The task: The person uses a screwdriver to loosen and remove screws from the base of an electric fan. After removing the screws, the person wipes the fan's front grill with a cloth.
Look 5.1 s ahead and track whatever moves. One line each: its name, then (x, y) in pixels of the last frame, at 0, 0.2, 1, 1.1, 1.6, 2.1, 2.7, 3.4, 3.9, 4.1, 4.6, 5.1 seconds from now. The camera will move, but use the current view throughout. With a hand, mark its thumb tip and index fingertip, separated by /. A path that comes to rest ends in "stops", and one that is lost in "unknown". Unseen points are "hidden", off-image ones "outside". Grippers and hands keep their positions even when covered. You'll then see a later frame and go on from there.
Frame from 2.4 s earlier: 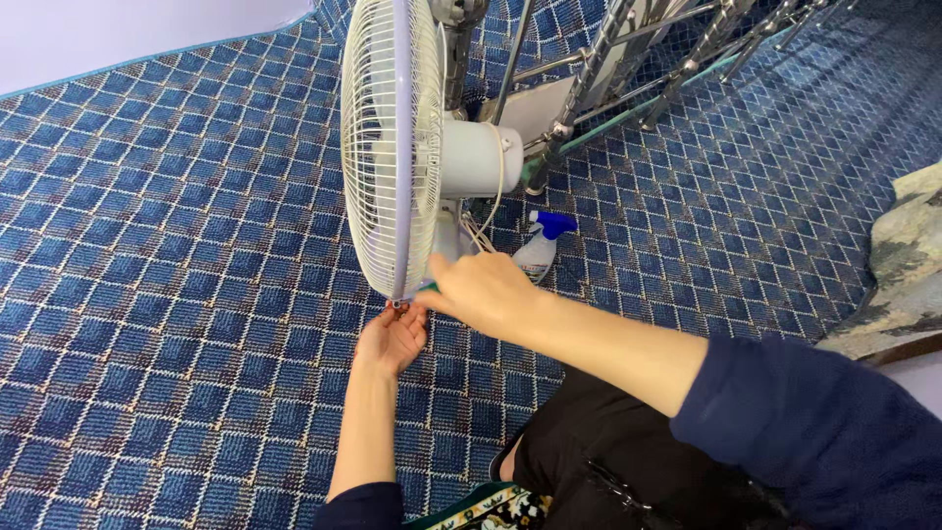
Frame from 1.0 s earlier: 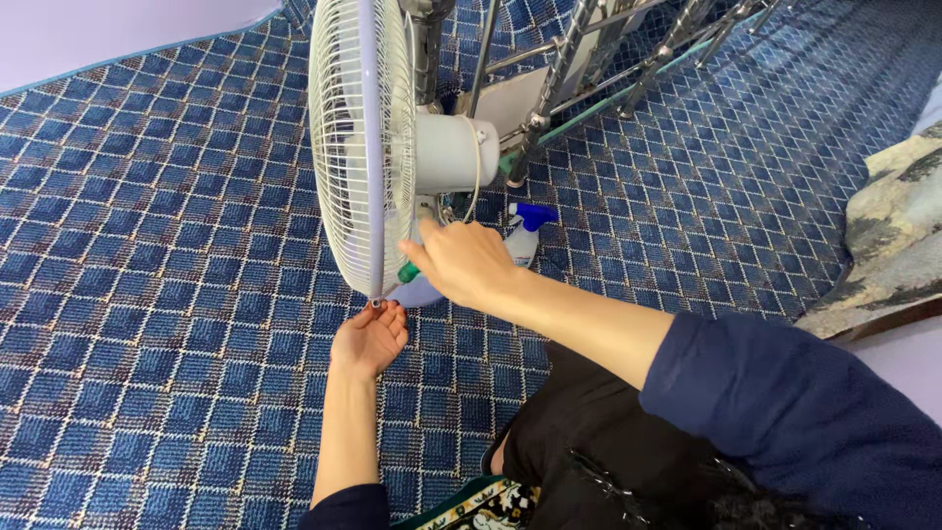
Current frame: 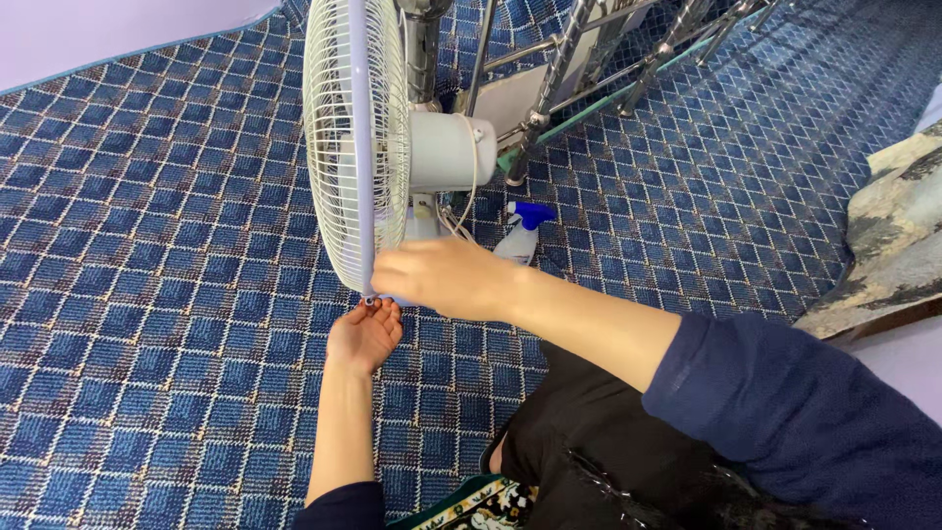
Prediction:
green-handled screwdriver: (385, 285) (381, 288) (390, 269) (392, 274) hidden hidden hidden hidden (402, 305) (394, 279) (410, 326) (404, 319)
left hand: (364, 300)/(374, 303) (357, 301)/(369, 304) (367, 303)/(381, 306) (373, 304)/(386, 308) (374, 308)/(402, 294) (371, 311)/(390, 296) (369, 308)/(390, 296) (365, 308)/(383, 300) (359, 304)/(372, 301) (359, 302)/(376, 297) (368, 304)/(379, 296) (373, 311)/(394, 302)
right hand: (409, 289)/(382, 281) (393, 291)/(404, 276) (371, 276)/(413, 268) (388, 283)/(418, 275) (371, 302)/(397, 292) (401, 329)/(397, 318) (408, 341)/(400, 323) (408, 321)/(401, 313) (411, 310)/(414, 289) (422, 304)/(403, 288) (411, 345)/(415, 340) (425, 333)/(408, 316)

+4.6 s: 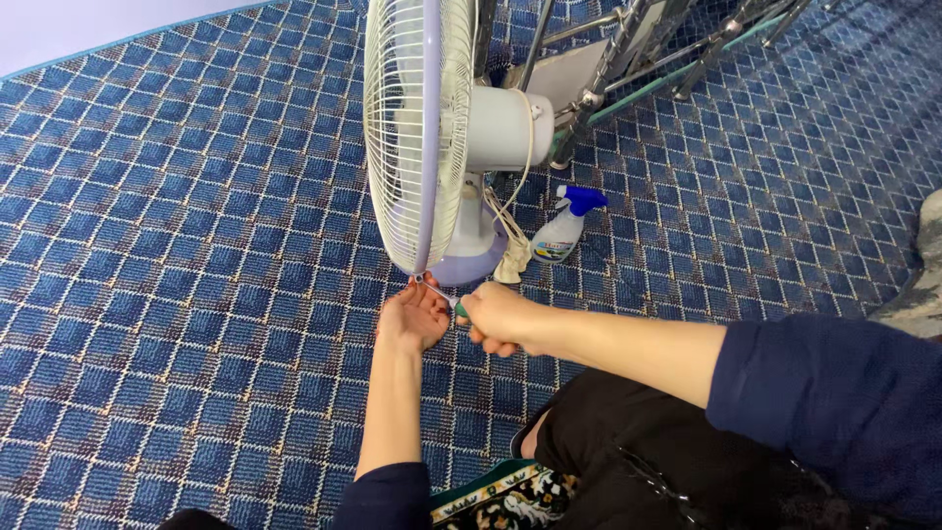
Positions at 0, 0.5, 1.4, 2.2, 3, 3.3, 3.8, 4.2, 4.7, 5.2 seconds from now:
green-handled screwdriver: (461, 309) (455, 302) (445, 287) (431, 274) (435, 269) (433, 267) (446, 257) (437, 260) (432, 263) (441, 256)
right hand: (461, 328)/(464, 323) (477, 317)/(462, 299) (452, 294)/(460, 293) (467, 275)/(426, 260) (452, 289)/(418, 275) (429, 270)/(461, 255) (435, 272)/(473, 254) (459, 265)/(441, 248) (458, 268)/(432, 255) (457, 281)/(446, 264)

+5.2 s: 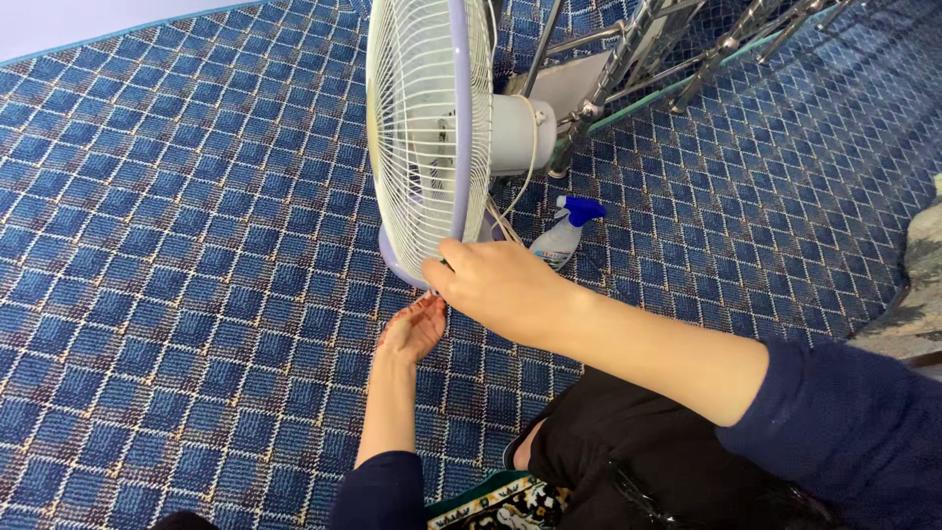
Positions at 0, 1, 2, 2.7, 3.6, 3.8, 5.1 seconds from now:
green-handled screwdriver: (443, 264) hidden (457, 289) (465, 273) (441, 282) (437, 287) (460, 312)
left hand: (421, 295)/(428, 288) (416, 294)/(424, 285) (418, 293)/(424, 290) (418, 295)/(427, 291) (389, 273)/(402, 277) (387, 274)/(403, 277) (428, 293)/(436, 290)
right hand: (459, 289)/(448, 271) (453, 291)/(442, 276) (451, 295)/(494, 292) (460, 247)/(487, 265) (473, 305)/(458, 291) (456, 319)/(448, 307) (490, 347)/(477, 329)

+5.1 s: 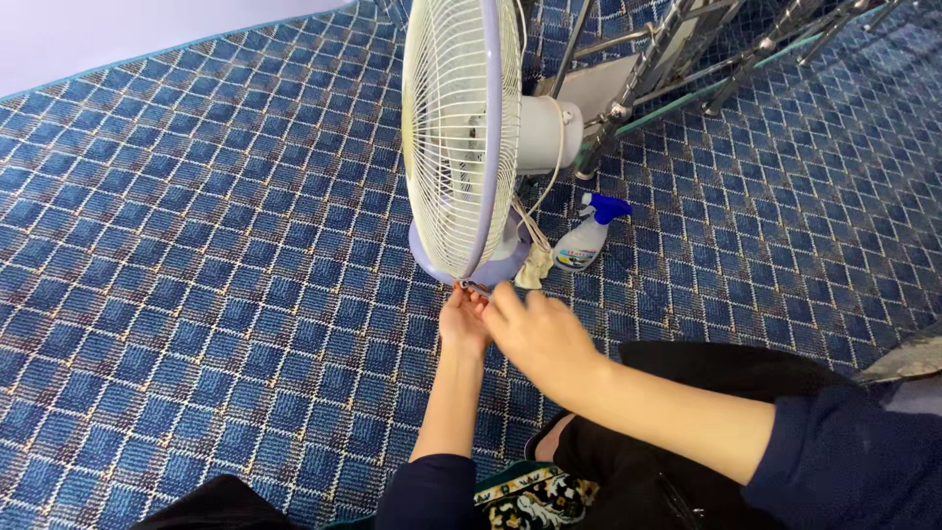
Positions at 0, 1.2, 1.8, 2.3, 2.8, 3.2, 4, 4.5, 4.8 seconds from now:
green-handled screwdriver: (484, 294) (504, 310) (485, 295) (496, 313) (496, 304) (489, 301) (487, 314) (489, 312) (491, 304)
left hand: (455, 286)/(463, 283) (455, 287)/(471, 285) (452, 279)/(467, 275) (448, 282)/(462, 281) (446, 284)/(464, 276) (435, 277)/(456, 271) (444, 282)/(458, 283) stops
right hand: (512, 329)/(500, 311) (501, 322)/(495, 310) (511, 335)/(504, 313) (503, 328)/(498, 296) (503, 314)/(504, 307) (509, 320)/(500, 292) (504, 344)/(497, 308) (490, 306)/(488, 311) (495, 311)/(503, 284)

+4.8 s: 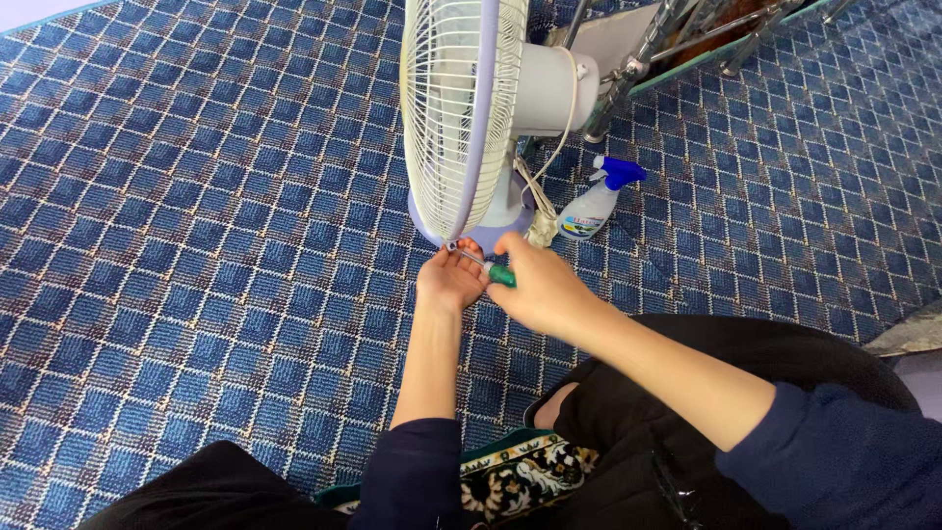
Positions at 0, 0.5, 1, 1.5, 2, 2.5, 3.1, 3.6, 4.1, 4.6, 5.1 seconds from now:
green-handled screwdriver: (497, 272) (493, 266) (494, 273) (481, 256) (481, 254) (501, 252) (484, 245) (492, 244) (484, 237) (480, 250) (492, 260)
left hand: (445, 245)/(461, 241) (444, 253)/(461, 246) (432, 241)/(457, 252) (431, 238)/(433, 253) (442, 236)/(448, 252) (441, 238)/(452, 252) (440, 240)/(446, 245) (429, 249)/(438, 247) (427, 246)/(433, 248) (441, 247)/(449, 246) (434, 247)/(453, 242)
right hand: (501, 281)/(510, 251) (501, 262)/(507, 268) (496, 290)/(495, 245) (512, 279)/(488, 247) (510, 289)/(497, 269) (512, 266)/(505, 244) (502, 265)/(501, 243) (509, 237)/(529, 242) (503, 242)/(509, 235) (492, 263)/(501, 253) (508, 294)/(494, 266)

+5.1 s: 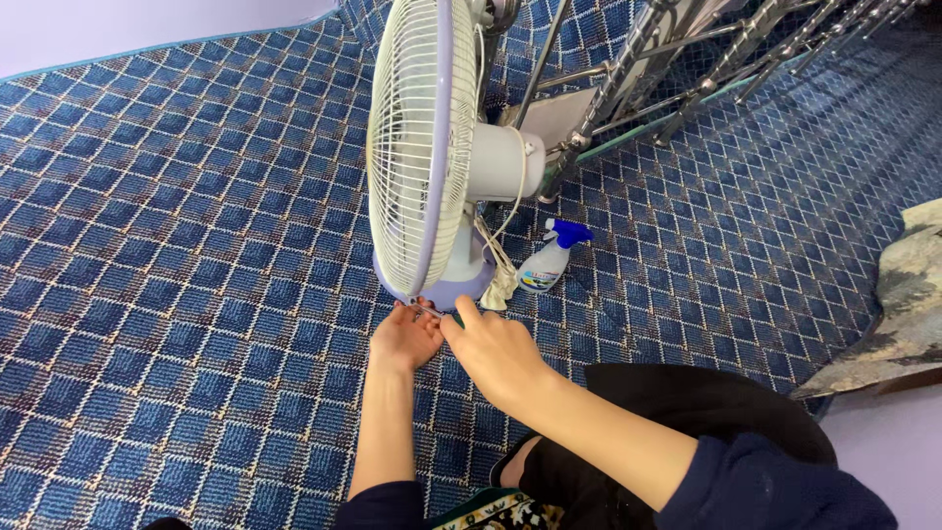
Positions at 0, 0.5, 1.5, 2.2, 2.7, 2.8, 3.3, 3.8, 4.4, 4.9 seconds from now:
green-handled screwdriver: (453, 318) (458, 334) (466, 329) (446, 323) (469, 342) (470, 343) (454, 324) (472, 339) (463, 321) (463, 339)
left hand: (399, 303)/(418, 299) (408, 307)/(417, 304) (418, 311)/(430, 310) (422, 309)/(429, 307) (415, 308)/(424, 305) (417, 309)/(425, 307) (423, 311)/(434, 312) (421, 313)/(429, 309) (422, 314)/(433, 310) (408, 313)/(422, 307)
right hand: (469, 350)/(456, 324) (452, 340)/(456, 345) (465, 339)/(466, 336) (471, 358)/(465, 335) (467, 334)/(454, 341) (468, 331)/(456, 341) (472, 349)/(469, 332) (464, 339)/(459, 332) (474, 330)/(461, 315) (456, 325)/(449, 323)

